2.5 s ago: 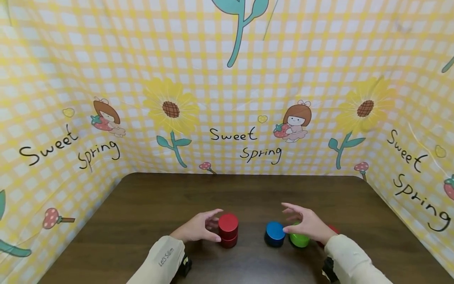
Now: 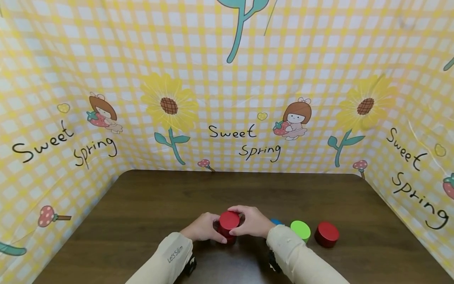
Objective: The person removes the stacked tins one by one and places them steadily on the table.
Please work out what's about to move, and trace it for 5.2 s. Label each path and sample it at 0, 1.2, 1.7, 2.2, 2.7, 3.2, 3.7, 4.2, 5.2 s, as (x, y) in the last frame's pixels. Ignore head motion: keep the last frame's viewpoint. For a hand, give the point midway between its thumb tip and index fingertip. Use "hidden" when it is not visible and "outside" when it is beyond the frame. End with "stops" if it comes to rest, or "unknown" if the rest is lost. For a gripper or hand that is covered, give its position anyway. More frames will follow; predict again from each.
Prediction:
round red tin: (229, 223) (262, 216) (281, 217) (294, 215) (307, 215) (320, 214) (333, 217) (348, 223) (354, 231)
right hand: (221, 219) (252, 213) (271, 214) (285, 212) (298, 211) (309, 210) (323, 213) (338, 219) (343, 226)

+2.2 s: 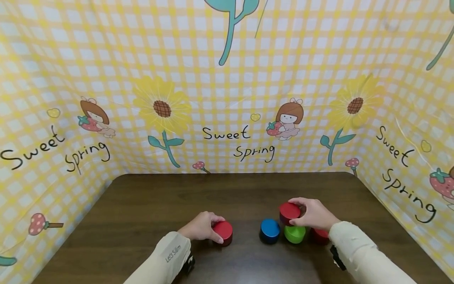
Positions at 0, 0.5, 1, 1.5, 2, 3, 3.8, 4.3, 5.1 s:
round red tin: (289, 214) (302, 213) (314, 212) (327, 214) (342, 220) (348, 228) stops
round red tin: (223, 233) (222, 233) (223, 233) (222, 233) (223, 233) (223, 233) (222, 233) (237, 227) (245, 231)
left hand: (217, 230) (218, 230) (217, 230) (217, 230) (217, 230) (217, 230) (218, 230) (231, 224) (240, 227)
right hand: (280, 211) (292, 210) (304, 209) (317, 211) (332, 217) (337, 223) (338, 227) stops

